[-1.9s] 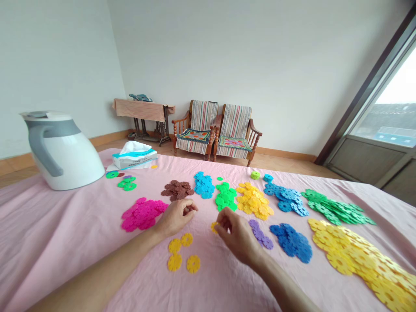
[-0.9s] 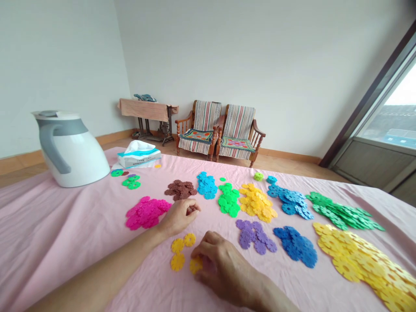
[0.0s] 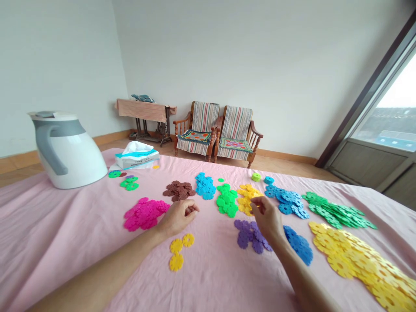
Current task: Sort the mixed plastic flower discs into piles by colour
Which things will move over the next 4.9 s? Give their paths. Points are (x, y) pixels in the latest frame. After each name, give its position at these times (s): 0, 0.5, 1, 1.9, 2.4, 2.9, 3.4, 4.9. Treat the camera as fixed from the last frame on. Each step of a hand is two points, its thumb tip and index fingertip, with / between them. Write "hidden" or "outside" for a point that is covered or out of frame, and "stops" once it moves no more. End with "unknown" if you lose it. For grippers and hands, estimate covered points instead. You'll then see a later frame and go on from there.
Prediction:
yellow flower disc: (188, 240) (188, 239) (226, 209) hidden hidden hidden hidden hidden
yellow flower disc: (176, 246) (176, 246) (176, 246) (177, 253) (198, 245) (250, 199) hidden hidden
pile of purple flower discs: (251, 236) (251, 236) (251, 236) (251, 236) (251, 236) (251, 236) (251, 236) (245, 230)
right hand: (253, 204)/(251, 204) (201, 244)/(189, 236) (228, 209)/(228, 209) (185, 254)/(171, 256) (204, 246)/(198, 246) (247, 199)/(245, 198) (182, 275)/(174, 265) (239, 233)/(241, 217)

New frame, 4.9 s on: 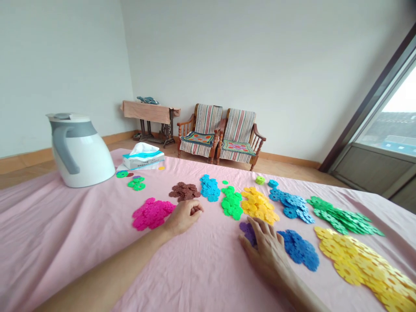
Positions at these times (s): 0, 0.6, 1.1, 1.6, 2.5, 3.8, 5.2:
pile of purple flower discs: (251, 232) (242, 247) (249, 249) (259, 252) (254, 249) (223, 229) (226, 230)
left hand: (200, 213)/(203, 214) (199, 214)/(203, 216) (197, 215)/(204, 216) (192, 204)/(201, 202) (231, 244)/(238, 231) (217, 228)/(224, 222) (211, 234)/(214, 232)
right hand: (245, 235)/(246, 219) (231, 251)/(228, 232) (242, 247)/(239, 247) (211, 251)/(205, 251) (256, 241)/(249, 233) (238, 228)/(231, 228) (241, 238)/(237, 234)

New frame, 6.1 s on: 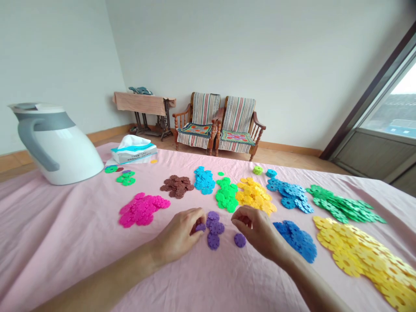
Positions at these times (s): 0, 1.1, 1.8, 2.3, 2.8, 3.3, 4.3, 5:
purple flower disc: (200, 227) (240, 234) (239, 240) hidden hidden hidden hidden hidden
purple flower disc: hidden hidden (215, 231) (215, 227) (241, 230) (240, 239) hidden hidden
left hand: (200, 230)/(205, 230) (209, 218)/(208, 218) (213, 231)/(226, 227) (221, 233)/(221, 218) (211, 226)/(214, 223) (210, 226)/(213, 225) (207, 217)/(208, 216) (206, 218)/(208, 218)
right hand: (237, 220)/(235, 227) (247, 242)/(240, 234) (237, 231)/(234, 229) (221, 242)/(212, 223) (244, 238)/(238, 230) (248, 246)/(239, 236) (229, 243)/(224, 235) (248, 262)/(236, 252)

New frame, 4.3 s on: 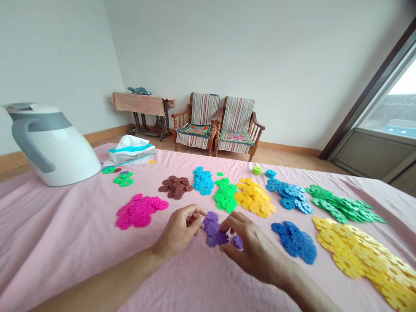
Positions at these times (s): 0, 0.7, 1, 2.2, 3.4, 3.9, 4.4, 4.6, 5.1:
purple flower disc: hidden (236, 263) (237, 263) (239, 240) hidden hidden hidden hidden hidden
right hand: (228, 245)/(223, 237) (247, 264)/(235, 254) (246, 266)/(234, 261) (234, 242)/(231, 235) (252, 242)/(245, 233) (249, 250)/(241, 242) (248, 234)/(249, 235) (248, 235)/(248, 236) (254, 253)/(235, 236)

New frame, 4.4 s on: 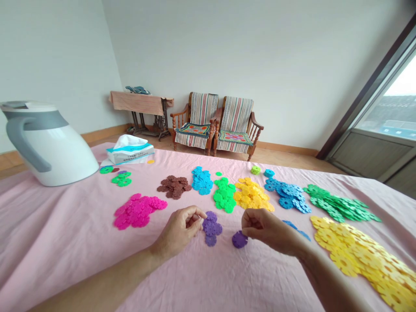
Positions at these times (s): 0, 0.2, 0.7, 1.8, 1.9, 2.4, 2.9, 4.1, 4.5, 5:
purple flower disc: hidden hidden hidden hidden hidden (213, 235) (237, 233) (236, 240) hidden hidden
purple flower disc: hidden hidden hidden hidden hidden hidden (202, 230) (200, 231) (214, 237) (223, 230)
left hand: (204, 220)/(206, 220) (204, 221)/(206, 221) (203, 221)/(206, 221) (211, 234)/(221, 232) (211, 228)/(217, 231) (218, 230)/(215, 222) (205, 213)/(205, 212) (201, 236)/(204, 233) (220, 241)/(217, 223) (215, 228)/(213, 221)
right hand: (247, 234)/(248, 235) (246, 235)/(246, 235) (253, 253)/(234, 235) (234, 226)/(231, 223) (232, 226)/(228, 223) (215, 247)/(210, 233) (242, 240)/(236, 231) (233, 227)/(229, 224) (217, 252)/(210, 234) (223, 237)/(221, 231)

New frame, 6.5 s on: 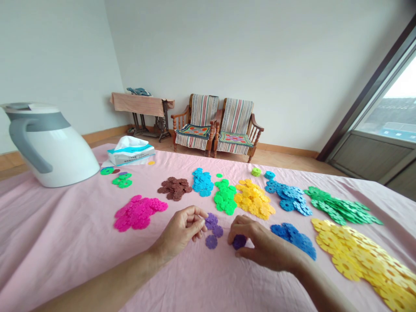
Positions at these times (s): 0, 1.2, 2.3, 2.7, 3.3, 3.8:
purple flower disc: hidden (216, 238) (239, 241) (239, 241) (237, 243) (239, 240)
left hand: (207, 221)/(206, 221) (219, 232)/(219, 221) (207, 220)/(208, 219) (207, 220)/(209, 219) (210, 239)/(217, 227) (210, 220)/(207, 229)
right hand: (242, 254)/(232, 250) (217, 248)/(211, 237) (250, 249)/(237, 232) (250, 247)/(238, 236) (240, 242)/(236, 231) (228, 236)/(222, 224)

